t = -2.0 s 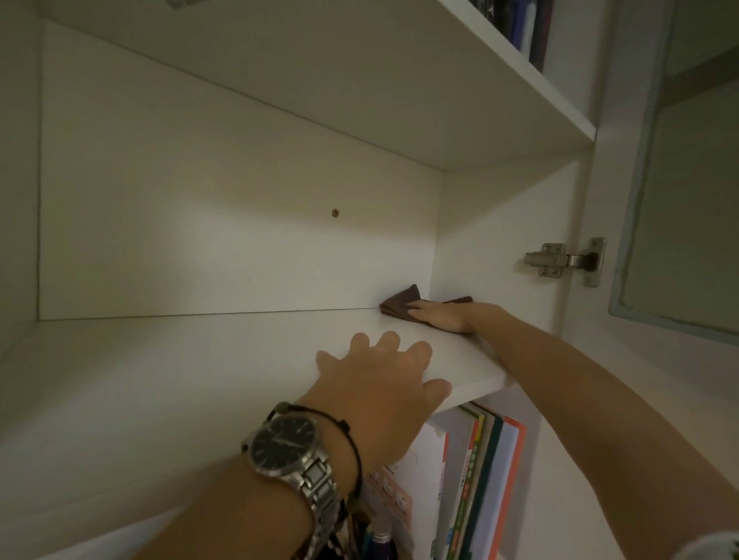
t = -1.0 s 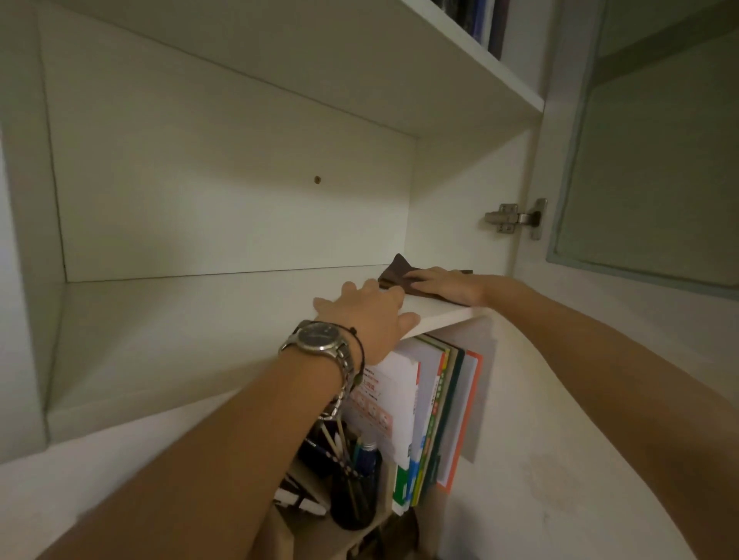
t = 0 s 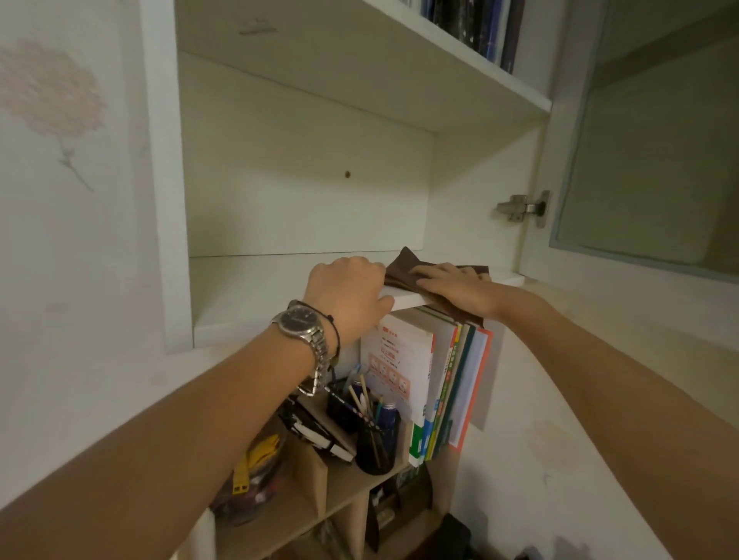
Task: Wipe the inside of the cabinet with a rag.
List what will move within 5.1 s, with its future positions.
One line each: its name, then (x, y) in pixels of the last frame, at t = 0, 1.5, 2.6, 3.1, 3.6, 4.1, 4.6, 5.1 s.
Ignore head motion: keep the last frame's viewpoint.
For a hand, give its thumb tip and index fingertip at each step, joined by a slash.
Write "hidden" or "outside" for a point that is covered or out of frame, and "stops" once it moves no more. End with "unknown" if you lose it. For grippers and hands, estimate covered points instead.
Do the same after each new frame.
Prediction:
brown rag: (420, 277) (342, 257) (296, 253) (320, 261) (326, 280) (267, 284) (238, 268) (222, 250)
left hand: (393, 284)/(379, 278) (356, 295)/(328, 276) (356, 302)/(331, 280) (348, 299)/(338, 288) (306, 272)/(302, 269) (187, 218)/(185, 152) (176, 212)/(165, 153) (168, 213)/(163, 153)
right hand: (417, 279)/(410, 265) (343, 259)/(341, 253) (297, 266)/(294, 256) (321, 279)/(310, 268) (331, 283)/(316, 271) (272, 287)/(254, 275) (228, 269)/(222, 258) (205, 259)/(205, 249)

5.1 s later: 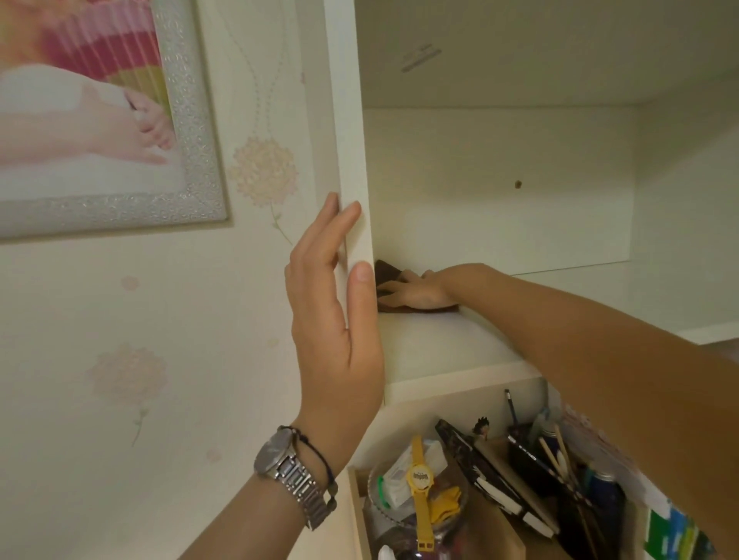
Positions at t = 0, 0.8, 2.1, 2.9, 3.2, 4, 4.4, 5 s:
brown rag: (393, 286) (406, 321) (478, 390) (623, 544) outside hidden hidden hidden
left hand: (356, 266)/(351, 207) (356, 266)/(349, 208) (396, 376)/(363, 280) (438, 430)/(402, 347) outside unknown
right hand: (378, 298)/(377, 286) (382, 329)/(368, 310) (443, 345)/(425, 334) (649, 487)/(609, 438) outside unknown

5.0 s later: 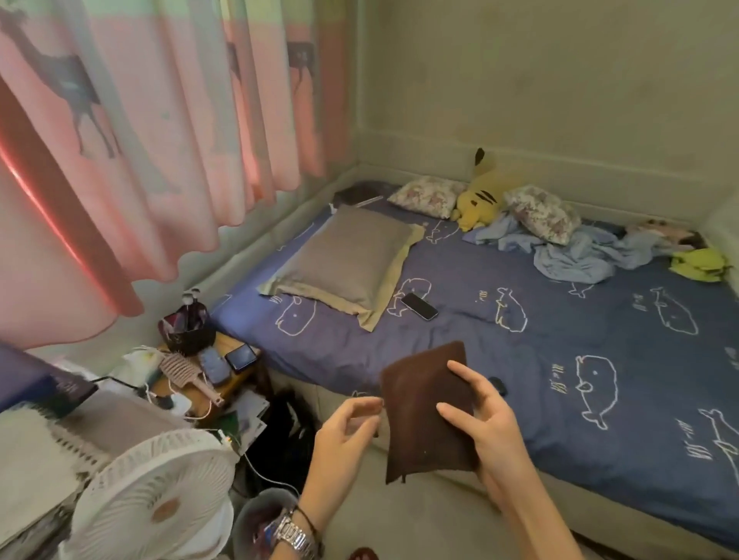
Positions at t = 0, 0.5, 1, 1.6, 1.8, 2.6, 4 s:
brown rag: (428, 412) (368, 318) (276, 308) (218, 327) (198, 345) (143, 420) (147, 414)
left hand: (377, 421)/(385, 407) (338, 333)/(341, 324) (257, 320)/(247, 320) (200, 342)/(168, 340) (176, 362)/(149, 358) (147, 426)/(120, 441) (126, 330)/(115, 329)
right hand: (436, 409)/(445, 364) (374, 309)/(374, 281) (280, 289)/(268, 272) (226, 312)/(203, 300) (209, 327)/(178, 319) (149, 394)/(114, 411) (155, 324)/(142, 324)

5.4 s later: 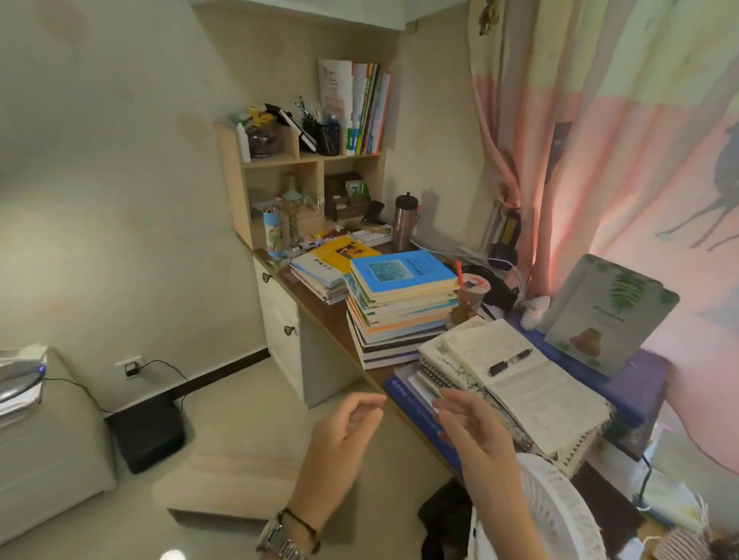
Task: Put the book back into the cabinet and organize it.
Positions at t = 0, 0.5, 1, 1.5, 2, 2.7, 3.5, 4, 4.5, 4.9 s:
yellow dictionary with red spine: (412, 268) (412, 268) (412, 268) (412, 268) (412, 268) (412, 268) (408, 272) (412, 281) (411, 260) (403, 207)
left hand: (381, 409)/(390, 398) (384, 308)/(389, 304) (404, 261)/(409, 261) (406, 224)/(413, 221) (395, 231)/(400, 228) (392, 229)/(398, 227) (402, 250)/(408, 248) (406, 259)/(412, 251) (405, 237)/(410, 228) (390, 186)/(395, 174)
right hand: (440, 411)/(437, 392) (423, 317)/(421, 307) (435, 287)/(436, 279) (436, 236)/(436, 228) (421, 227)/(424, 222) (419, 225)/(421, 222) (409, 248)/(440, 253) (413, 268)/(431, 272) (411, 250)/(433, 250) (399, 198)/(424, 189)

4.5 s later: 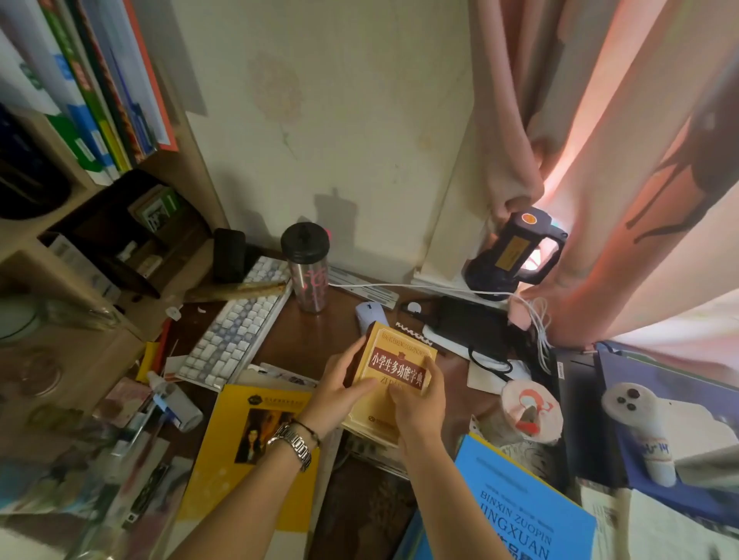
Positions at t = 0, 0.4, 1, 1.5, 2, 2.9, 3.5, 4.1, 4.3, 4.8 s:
yellow dictionary with red spine: (389, 381) (355, 343) hidden hidden hidden hidden hidden hidden hidden hidden
left hand: (378, 374)/(366, 333) (333, 343)/(316, 285) unknown
right hand: (395, 383)/(426, 355) (361, 349)/(406, 298) outside unknown

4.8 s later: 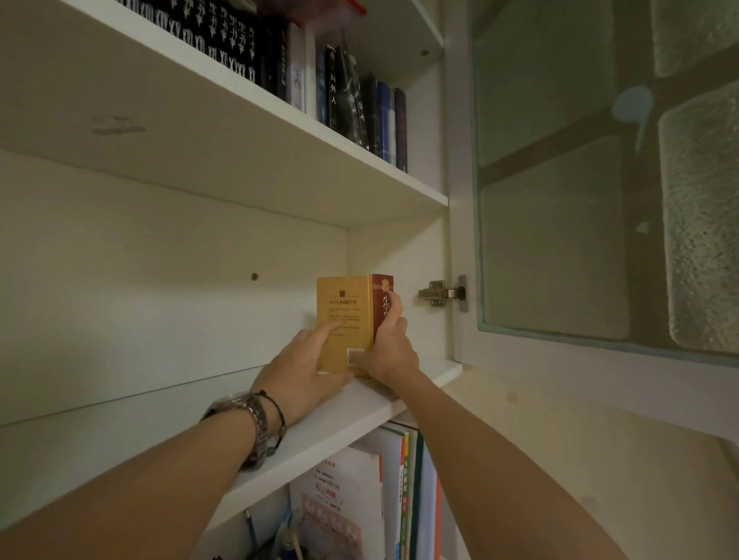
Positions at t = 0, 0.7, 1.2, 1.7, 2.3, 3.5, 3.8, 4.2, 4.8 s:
left hand: (357, 365)/(344, 310) (356, 380)/(348, 328) (358, 384)/(351, 361) (356, 386)/(351, 388) (357, 385)/(354, 388) outside outside outside outside
right hand: (349, 353)/(389, 290) (345, 350)/(379, 290) (358, 348)/(388, 291) (360, 346)/(389, 295) (444, 405)/(451, 391) unknown

